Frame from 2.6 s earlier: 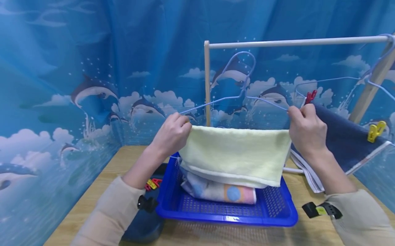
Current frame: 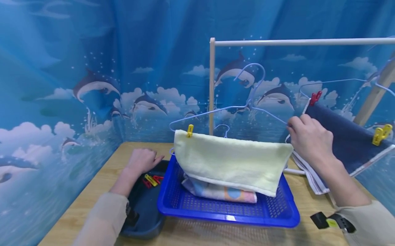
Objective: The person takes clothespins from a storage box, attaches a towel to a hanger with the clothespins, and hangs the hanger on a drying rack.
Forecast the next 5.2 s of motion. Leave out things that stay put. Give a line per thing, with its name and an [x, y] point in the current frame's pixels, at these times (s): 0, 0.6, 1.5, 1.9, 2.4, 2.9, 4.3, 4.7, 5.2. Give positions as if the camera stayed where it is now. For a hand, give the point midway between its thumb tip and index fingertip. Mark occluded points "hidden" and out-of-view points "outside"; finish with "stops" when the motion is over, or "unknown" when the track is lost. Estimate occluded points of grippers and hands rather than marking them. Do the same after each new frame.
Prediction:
red clothespin: [158, 178] [158, 178] hidden hidden hidden hidden [159, 139] [160, 133] [168, 121]
left hand: [156, 160] [164, 170] [159, 186] [157, 183] [161, 177] [163, 169] [158, 138] [162, 133] [171, 131]

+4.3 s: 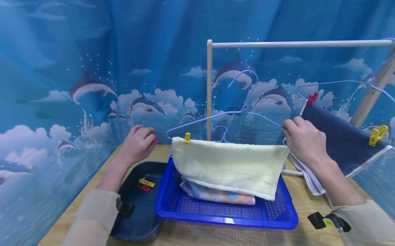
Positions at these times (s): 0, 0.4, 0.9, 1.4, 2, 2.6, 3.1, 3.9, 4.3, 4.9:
pale yellow towel: [229, 167] [229, 167] [229, 166] [229, 166] [229, 168] [231, 171] [232, 175] [240, 175] [242, 176] [220, 163]
red clothespin: [156, 141] [157, 135] [166, 124] [188, 139] [217, 140] [238, 143] [254, 145] [267, 149] [275, 148] hidden
left hand: [156, 140] [159, 135] [168, 133] [191, 142] [216, 150] [238, 151] [255, 152] [269, 148] [276, 144] [277, 146]

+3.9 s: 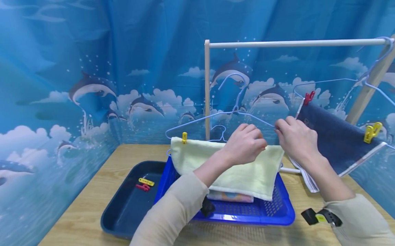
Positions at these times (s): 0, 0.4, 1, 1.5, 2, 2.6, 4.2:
pale yellow towel: [238, 173] [240, 174] [218, 161] [218, 161] [218, 161] [236, 171] [264, 151]
light blue wire hanger: [235, 111] [236, 112] [236, 111] [235, 112] [235, 111] [238, 107] [288, 83]
yellow clothespin: [185, 137] [185, 138] [185, 138] [184, 138] [184, 137] [186, 133] [223, 105]
red clothespin: [264, 147] [271, 146] hidden hidden hidden [274, 144] [322, 135]
left hand: [266, 146] [273, 142] [273, 144] [274, 147] [276, 148] [265, 147] [207, 126]
right hand: [276, 130] [276, 130] [276, 130] [276, 130] [277, 130] [280, 128] [339, 117]

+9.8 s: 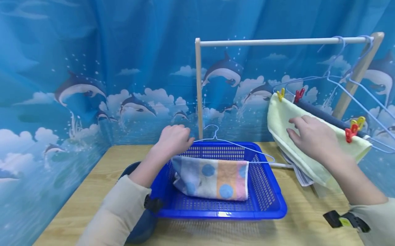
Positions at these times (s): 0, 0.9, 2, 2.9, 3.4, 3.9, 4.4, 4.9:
polka-dot towel: [212, 178] [212, 178] [212, 178] [210, 182] [211, 180] [209, 174] [213, 155] [221, 147]
light blue wire hanger: [215, 139] [215, 139] [215, 139] [216, 133] [217, 131] [217, 128] [234, 105] [247, 96]
left hand: [189, 142] [170, 170] [166, 177] [165, 177] [166, 176] [165, 176] [164, 175] [157, 169]
right hand: [289, 127] [254, 143] [251, 152] [256, 151] [256, 150] [260, 145] [278, 131] [291, 126]

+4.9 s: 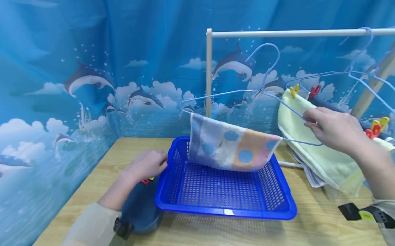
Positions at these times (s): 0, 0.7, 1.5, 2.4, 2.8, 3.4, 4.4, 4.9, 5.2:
polka-dot towel: [231, 145] [233, 148] [235, 152] [235, 153] [236, 153] [234, 156] [234, 159] stops
light blue wire hanger: [259, 92] [261, 94] [261, 98] [261, 99] [261, 99] [258, 101] [256, 105] stops
left hand: [164, 164] [147, 155] [152, 167] [152, 170] [152, 169] [150, 163] [153, 156] [155, 151] [155, 145]
right hand: [306, 124] [307, 126] [308, 128] [308, 129] [308, 129] [307, 130] [305, 132] stops

